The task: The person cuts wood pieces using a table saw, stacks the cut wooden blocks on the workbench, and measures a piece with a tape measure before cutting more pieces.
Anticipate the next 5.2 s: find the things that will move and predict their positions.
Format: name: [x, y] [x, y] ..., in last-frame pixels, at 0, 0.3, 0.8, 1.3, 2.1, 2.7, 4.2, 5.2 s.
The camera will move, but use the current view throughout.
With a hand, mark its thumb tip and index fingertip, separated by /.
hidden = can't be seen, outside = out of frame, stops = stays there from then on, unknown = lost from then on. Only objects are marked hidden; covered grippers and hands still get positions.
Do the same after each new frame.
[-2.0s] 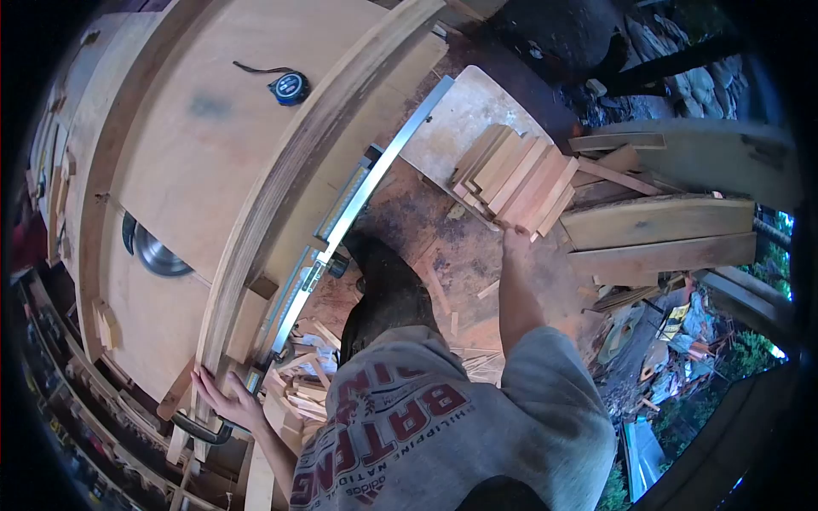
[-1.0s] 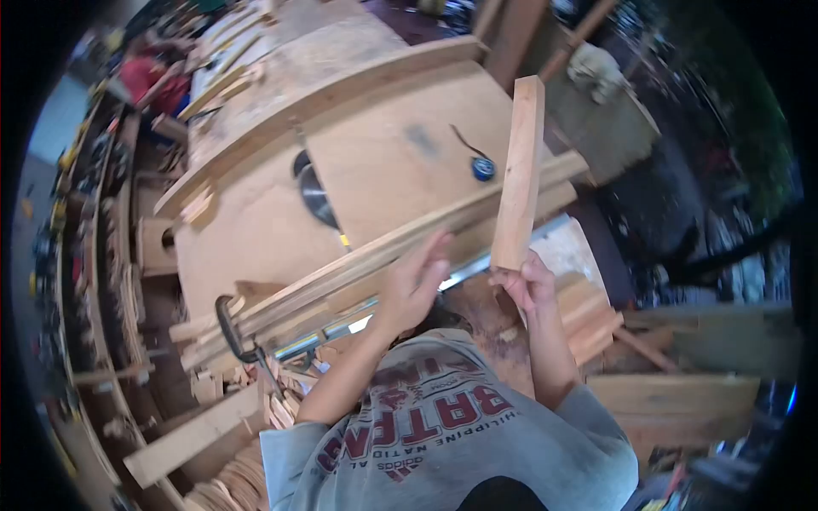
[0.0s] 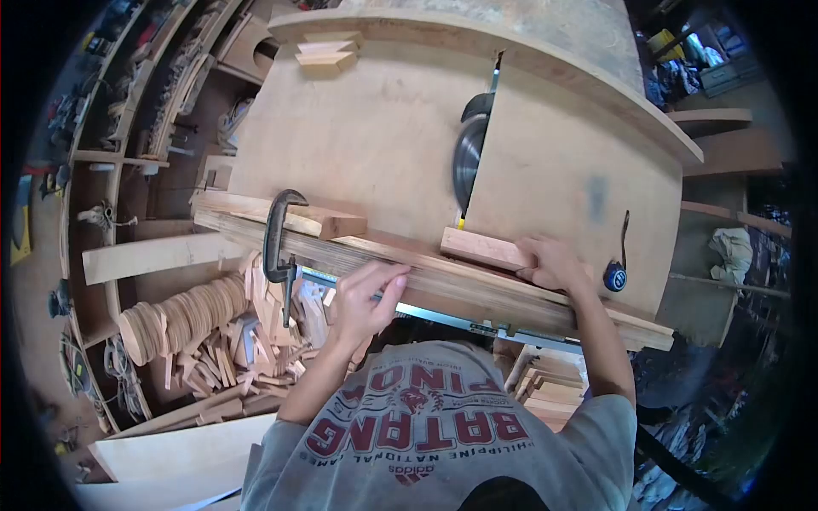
wooden plank: [506, 254] [496, 259] [484, 252] [482, 252] [494, 258] [496, 257] [508, 174] [493, 252]
plywood crosscut sled: [454, 185] [454, 185] [454, 185] [454, 185] [453, 186] [455, 178] [466, 106] [452, 181]
left hand: [400, 277]/[404, 268] [382, 288]/[384, 277] [388, 291]/[391, 279] [381, 292]/[379, 281] [336, 236]/[321, 201] [337, 233]/[322, 198] [368, 123]/[352, 102] [350, 219]/[330, 205]
right hand: [520, 274]/[518, 244] [520, 271]/[512, 249] [513, 266]/[504, 246] [509, 266]/[501, 247] [512, 274]/[516, 239] [526, 317]/[513, 270] [553, 230]/[537, 189] [525, 309]/[518, 269]

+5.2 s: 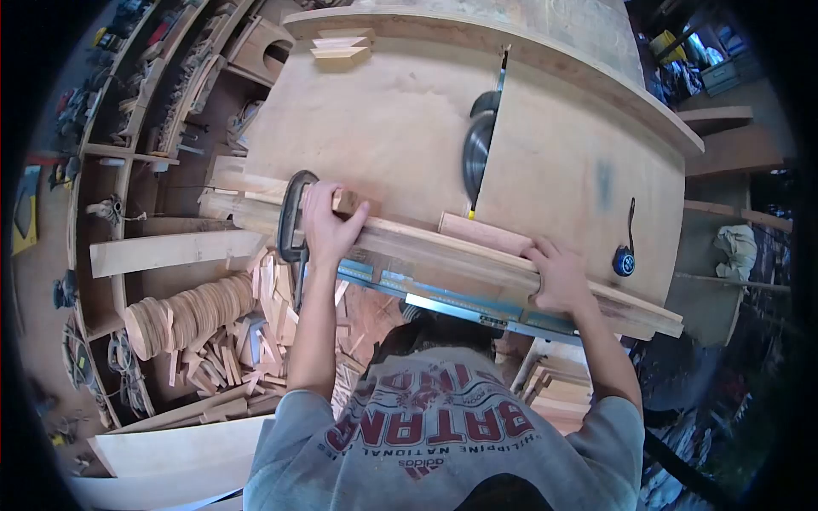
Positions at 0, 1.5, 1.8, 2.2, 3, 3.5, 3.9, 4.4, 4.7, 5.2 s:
wooden plank: [504, 240] [511, 240] [513, 240] [512, 243] [506, 239] [501, 244] [491, 245] [464, 236] [454, 235] [452, 233]
left hand: [365, 205]/[344, 191] [416, 278]/[412, 275] [434, 211]/[422, 216] [428, 214]/[415, 214] [299, 349]/[294, 350] [363, 326]/[360, 319] [366, 324]/[364, 316] [375, 319]/[373, 314] [376, 311]/[372, 312] [364, 303]/[361, 306]
right hand: [535, 297]/[528, 257] [524, 269]/[535, 257] [527, 265]/[534, 255] [536, 257]/[535, 239] [535, 256]/[536, 231] [549, 269]/[545, 254] [546, 259]/[528, 243] [524, 248]/[501, 234] [520, 246]/[497, 233] [510, 256]/[499, 231]

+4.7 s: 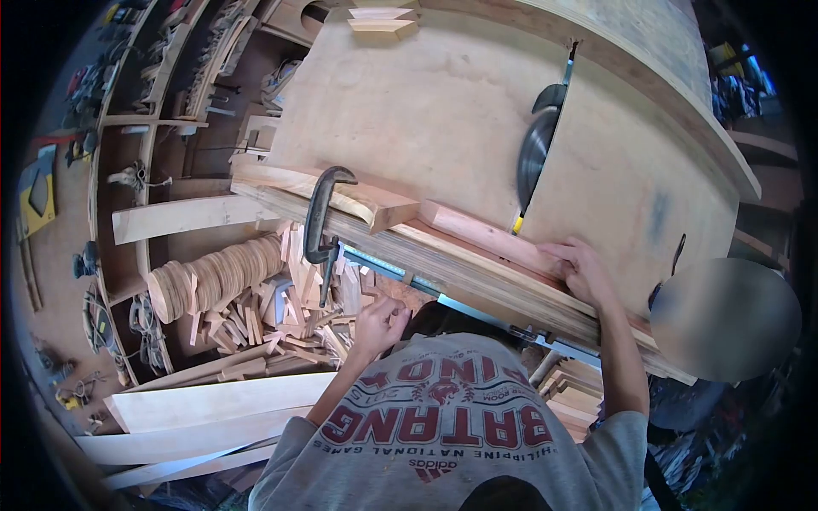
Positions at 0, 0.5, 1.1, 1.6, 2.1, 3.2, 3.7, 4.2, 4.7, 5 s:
left hand: [406, 312]/[402, 312] [395, 304]/[391, 306] [387, 303]/[384, 305] [392, 303]/[389, 306] [398, 303]/[394, 305] [396, 296]/[393, 299] [374, 271]/[372, 271] [384, 268]/[336, 222] [366, 230]/[369, 186] [367, 221]/[369, 185]
right hand: [566, 266]/[544, 249] [553, 274]/[547, 246] [558, 276]/[555, 253] [556, 270]/[554, 250] [558, 272]/[554, 252] [554, 270]/[544, 246] [557, 268]/[545, 246] [571, 292]/[581, 249] [559, 327]/[556, 267] [559, 326]/[555, 267]

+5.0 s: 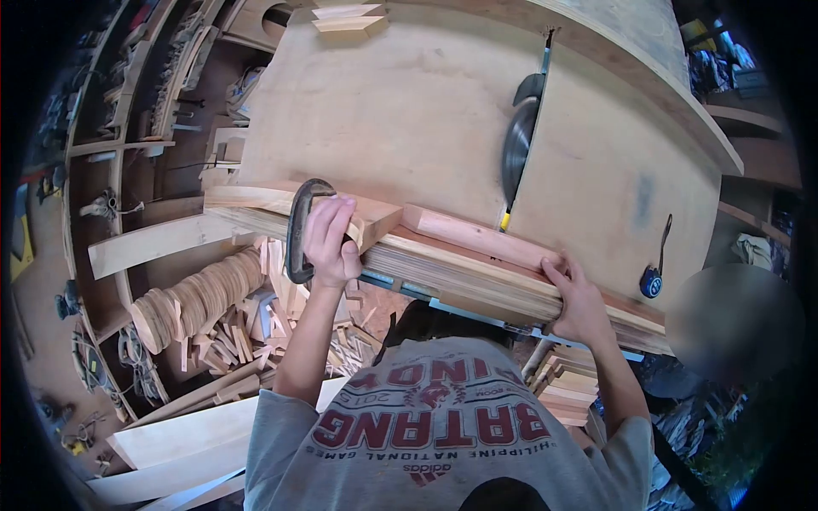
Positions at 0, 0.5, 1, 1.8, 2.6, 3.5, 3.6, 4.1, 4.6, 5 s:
wooden plank: [486, 240] [483, 240] [486, 238] [490, 242] [488, 237] [510, 177] [511, 172] [523, 133] [528, 140] [497, 235]
plywood crosscut sled: [496, 169] [497, 168] [496, 168] [494, 163] [499, 160] [505, 108] [506, 103] [510, 70] [509, 73] [499, 157]
left hand: [353, 239]/[350, 199] [351, 235]/[350, 198] [355, 235]/[353, 194] [422, 208]/[411, 214] [349, 230]/[351, 190] [379, 141]/[377, 108] [383, 133]/[380, 100] [411, 88]/[396, 56] [426, 100]/[389, 85] [398, 270]/[369, 254]
right hand: [556, 321]/[547, 263] [555, 323]/[545, 263] [557, 322]/[547, 261] [557, 327]/[549, 263] [558, 322]/[547, 262] [583, 263]/[569, 201] [586, 258]/[571, 195] [600, 216]/[579, 159] [599, 223]/[577, 166] [561, 306]/[551, 260]

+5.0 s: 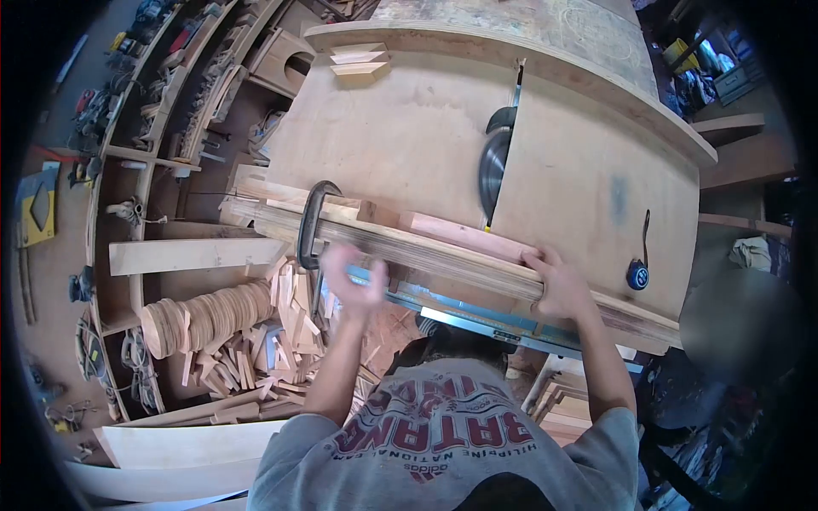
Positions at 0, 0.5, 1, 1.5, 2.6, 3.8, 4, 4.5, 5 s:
wooden plank: [476, 239] [493, 243] [510, 246] [497, 242] [454, 229] [448, 225] stops
bevel-cut wooden block: hidden [440, 229] [442, 230] [372, 129] [380, 98] stops
left hand: [386, 259]/[362, 240] [432, 226]/[433, 218] [433, 232]/[435, 216] [353, 133]/[357, 124] [475, 242]/[463, 223] [402, 250]/[420, 222] [400, 251]/[420, 222] [402, 256]/[416, 229] [399, 257]/[413, 232]
right hand: [541, 301]/[526, 258] [535, 304]/[533, 250] [542, 265]/[543, 250] [532, 261]/[527, 239] [499, 246]/[488, 228] [527, 302]/[521, 254] [531, 303]/[529, 262] [543, 302]/[545, 273] [543, 302]/[544, 273]

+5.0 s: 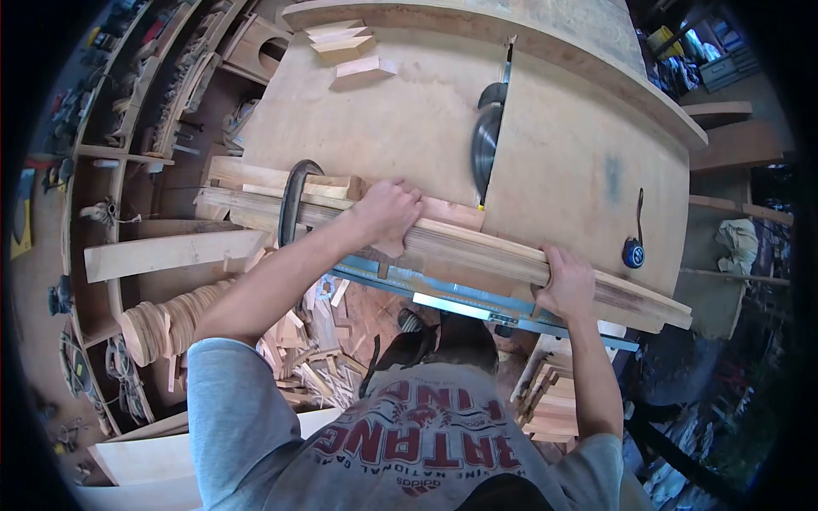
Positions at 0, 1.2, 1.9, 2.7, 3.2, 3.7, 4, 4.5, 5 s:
wooden plank: [438, 210] [458, 140] [455, 119] [450, 119] [449, 168] [447, 221] [445, 216] [445, 208] [441, 184]
plywood crosscut sled: [470, 158] [484, 97] [488, 82] [488, 80] [485, 110] [465, 165] stops
left hand: [389, 241]/[403, 213] [405, 171]/[421, 144] [410, 149]/[426, 125] [413, 155]/[431, 126] [420, 181]/[419, 154] [432, 204]/[430, 174] [436, 212]/[423, 204] [435, 211]/[431, 196] [435, 206]/[431, 175]
right hand: [543, 284]/[544, 253] [559, 212]/[562, 184] [408, 348]/[396, 331] [365, 349]/[351, 338] [567, 192]/[572, 195] [482, 231]/[481, 222] [483, 221]/[482, 215] [487, 220]/[486, 208] outside

